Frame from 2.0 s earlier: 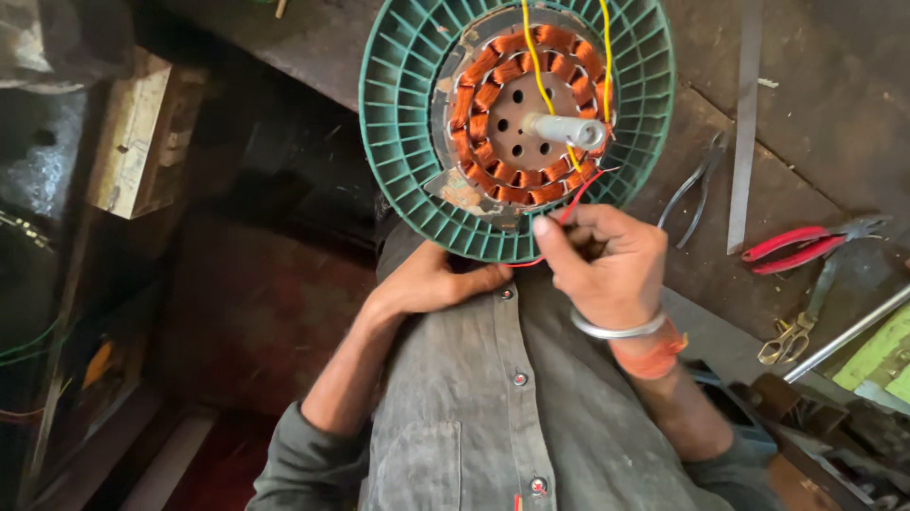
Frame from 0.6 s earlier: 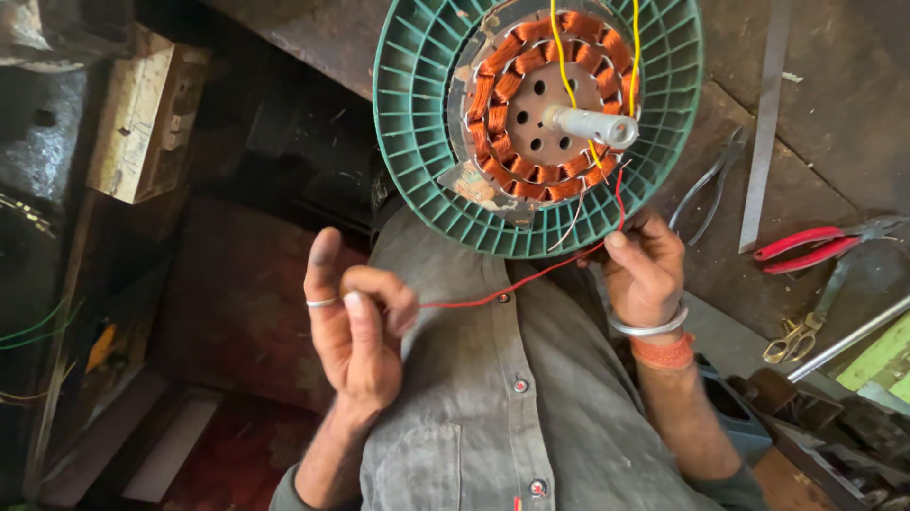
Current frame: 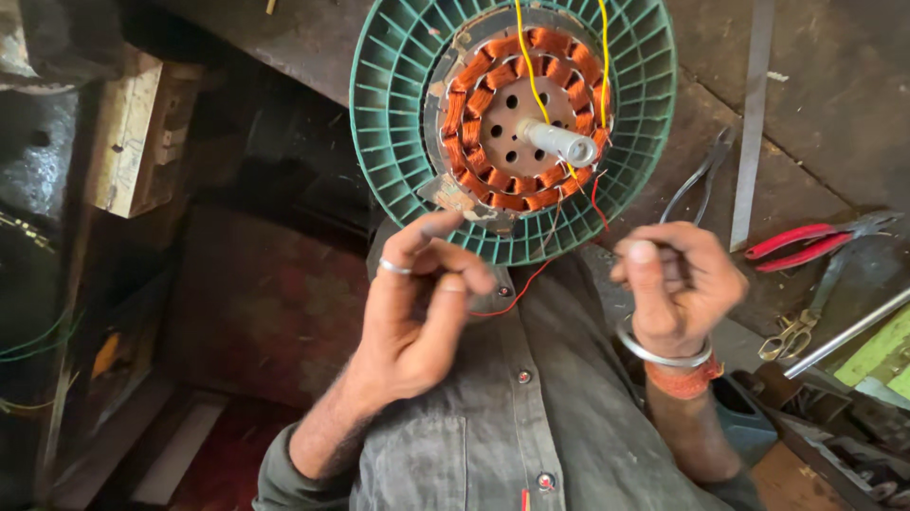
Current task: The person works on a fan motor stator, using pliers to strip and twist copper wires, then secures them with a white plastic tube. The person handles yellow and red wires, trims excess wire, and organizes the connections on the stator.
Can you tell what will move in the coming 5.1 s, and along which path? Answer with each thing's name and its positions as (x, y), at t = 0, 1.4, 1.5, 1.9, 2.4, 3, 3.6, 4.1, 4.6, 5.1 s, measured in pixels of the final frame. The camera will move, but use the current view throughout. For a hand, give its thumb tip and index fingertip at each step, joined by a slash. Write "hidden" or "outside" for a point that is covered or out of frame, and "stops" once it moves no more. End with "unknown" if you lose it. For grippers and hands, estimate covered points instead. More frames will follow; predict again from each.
copper-wound fan stator with shaft: (523, 121) (521, 138) (508, 156) (487, 164) (476, 172) (476, 175) (462, 173) (456, 174) (451, 172) (450, 169)
green ribbed plastic spool: (513, 105) (506, 118) (494, 133) (459, 140) stops
red lead wire: (547, 264) (555, 260) (537, 270) (565, 242) (565, 232) (562, 226) (557, 220) stops
left hand: (457, 282)/(451, 223) (492, 267)/(512, 226) (504, 268)/(519, 230) (490, 267)/(537, 223) (526, 238)/(528, 232) (524, 243)/(549, 218) (538, 232)/(542, 205) (522, 236)/(540, 214) (522, 231)/(537, 210) (522, 224)/(526, 210)
right hand: (641, 243)/(648, 235) (624, 172)/(642, 110) (627, 166)/(631, 99) (625, 194)/(640, 188) (562, 251)/(570, 236) (577, 244)/(583, 237) (585, 246)/(587, 242) (582, 228)/(593, 223) (571, 204)/(581, 197) (548, 241)/(550, 227)

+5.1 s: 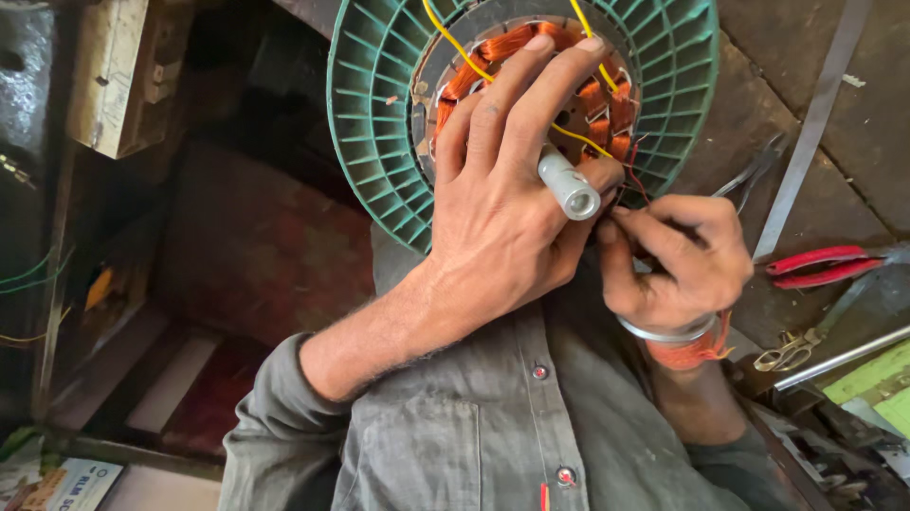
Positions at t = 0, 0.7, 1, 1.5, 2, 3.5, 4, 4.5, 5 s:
copper-wound fan stator with shaft: (532, 111) (530, 103) (518, 93) (515, 97) (516, 103) (512, 99) (511, 94) (509, 99) (498, 94)
red lead wire: (640, 190) (633, 176) (630, 173) (625, 176) (624, 176) (615, 171) (616, 169) (611, 174) (610, 178)
left hand: (600, 194)/(611, 178) (593, 198)/(616, 172) (586, 184)/(607, 161) (576, 188)/(606, 164) (585, 190)/(600, 168) (594, 182)/(587, 161) (589, 181)/(593, 162) (588, 180)/(587, 155) (569, 192)/(587, 172)
right hand: (614, 215)/(623, 201) (621, 204)/(632, 190) (656, 167)/(674, 150) (658, 170)/(672, 147) (646, 173)/(658, 160) (602, 208)/(621, 202) (602, 207)/(624, 207) (600, 212)/(622, 210) (614, 201)/(630, 192)

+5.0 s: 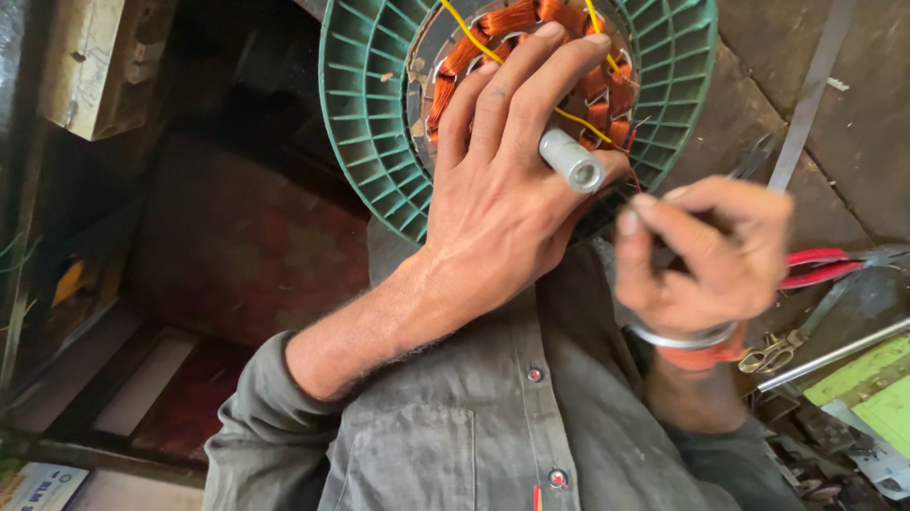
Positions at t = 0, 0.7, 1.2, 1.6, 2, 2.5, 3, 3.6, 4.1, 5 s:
red lead wire: (636, 179) (625, 163) (636, 173) (642, 170) (641, 176) (646, 174) (640, 173) (635, 182) (630, 169) (634, 166)
right hand: (636, 203)/(653, 194) (623, 180)/(633, 166) (610, 204)/(624, 192) (609, 201)/(630, 202) (614, 203)/(629, 201) (615, 202)/(635, 202) (610, 203)/(630, 205) (608, 210)/(630, 203) (614, 202)/(622, 179) (634, 184)/(664, 157)

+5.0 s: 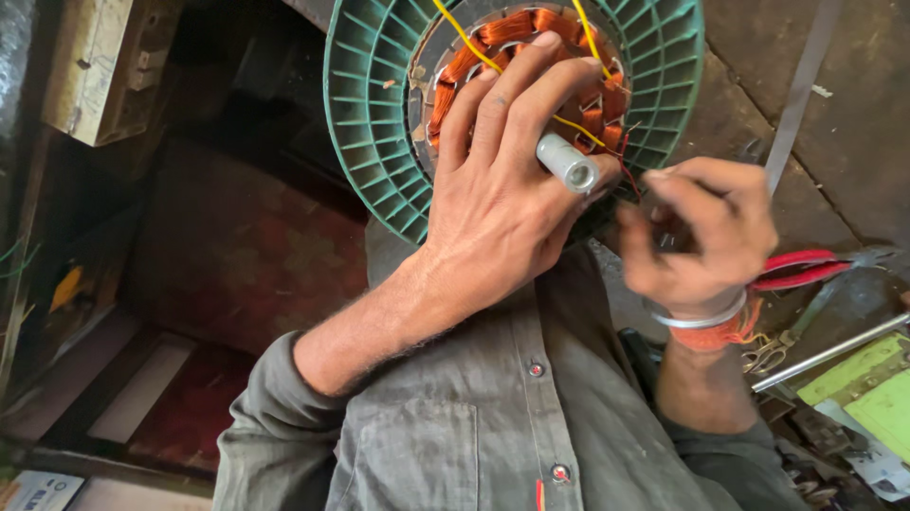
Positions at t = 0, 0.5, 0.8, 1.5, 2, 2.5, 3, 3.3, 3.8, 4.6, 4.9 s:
copper-wound fan stator with shaft: (526, 97) (516, 90) (502, 97) (490, 97) (485, 93) (484, 91) (484, 86) (482, 89) (474, 94) (483, 87) (528, 93)
red lead wire: (631, 180) (627, 170) hidden hidden hidden hidden hidden hidden hidden hidden (631, 157)
left hand: (595, 190)/(612, 169) (584, 187)/(594, 158) (571, 184)/(593, 151) (568, 182)/(587, 147) (559, 180)/(580, 137) (561, 172)/(582, 132) (558, 176)/(583, 132) (564, 173)/(580, 136) (562, 173)/(573, 139) (576, 175)/(571, 136) (601, 176)/(595, 143)
right hand: (629, 199)/(658, 174) (633, 184)/(646, 180) (670, 161)/(661, 157) (634, 169)/(638, 154) (635, 160)/(646, 153) (628, 171)/(645, 156) (657, 154)/(645, 140) (631, 158)/(641, 145) (619, 159)/(626, 152) (601, 170)/(612, 158) (635, 174)/(655, 167)

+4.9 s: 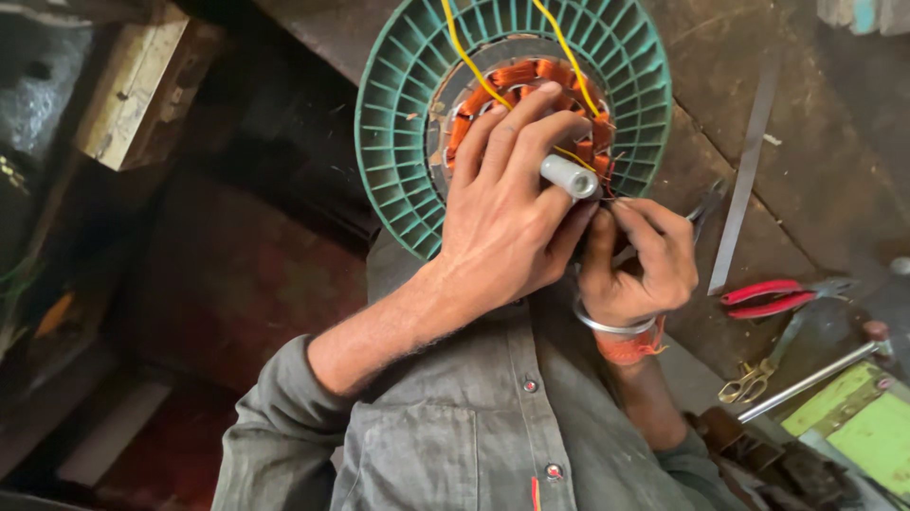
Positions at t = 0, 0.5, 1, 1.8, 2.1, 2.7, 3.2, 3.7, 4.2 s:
right hand: (610, 209)/(627, 203) (608, 206)/(623, 208) (606, 204)/(630, 226) (605, 212)/(642, 226) (607, 216)/(642, 225) (601, 217)/(646, 228) (605, 222)/(656, 234) (604, 222)/(649, 225) (602, 223)/(670, 217)

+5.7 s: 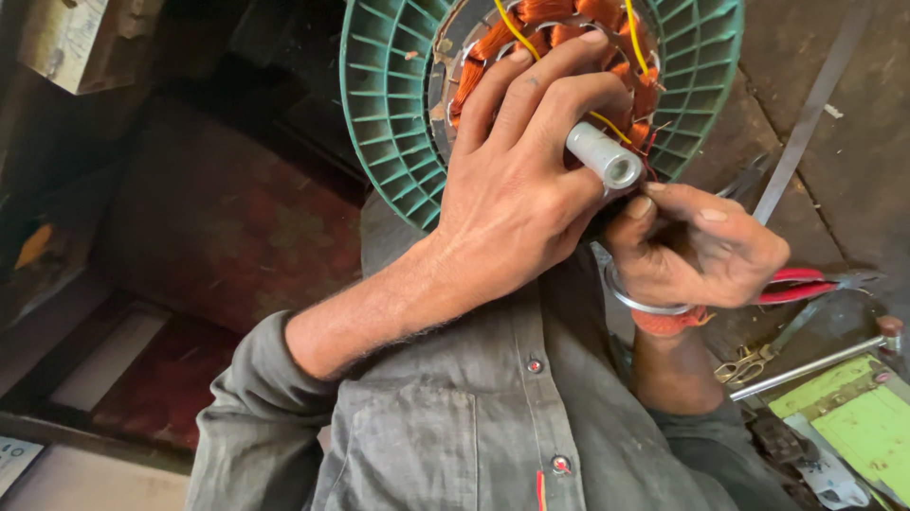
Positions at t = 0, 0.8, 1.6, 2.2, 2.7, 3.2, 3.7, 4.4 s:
copper-wound fan stator with shaft: (550, 85) (546, 71) (539, 71) (532, 71) (529, 73) (519, 66) stops
left hand: (606, 199)/(608, 171) (602, 185)/(618, 157) (605, 188)/(617, 151) (602, 183)/(611, 144) (594, 180)/(612, 138) (596, 173)/(618, 120) (596, 175)/(620, 123) (594, 175)/(618, 127)
right hand: (642, 192)/(723, 200) (686, 175)/(714, 129) (661, 180)/(666, 166) (697, 153)/(666, 171) (672, 170)/(659, 153) (675, 160)/(684, 125) (673, 136)/(657, 145) (657, 155)/(663, 134)

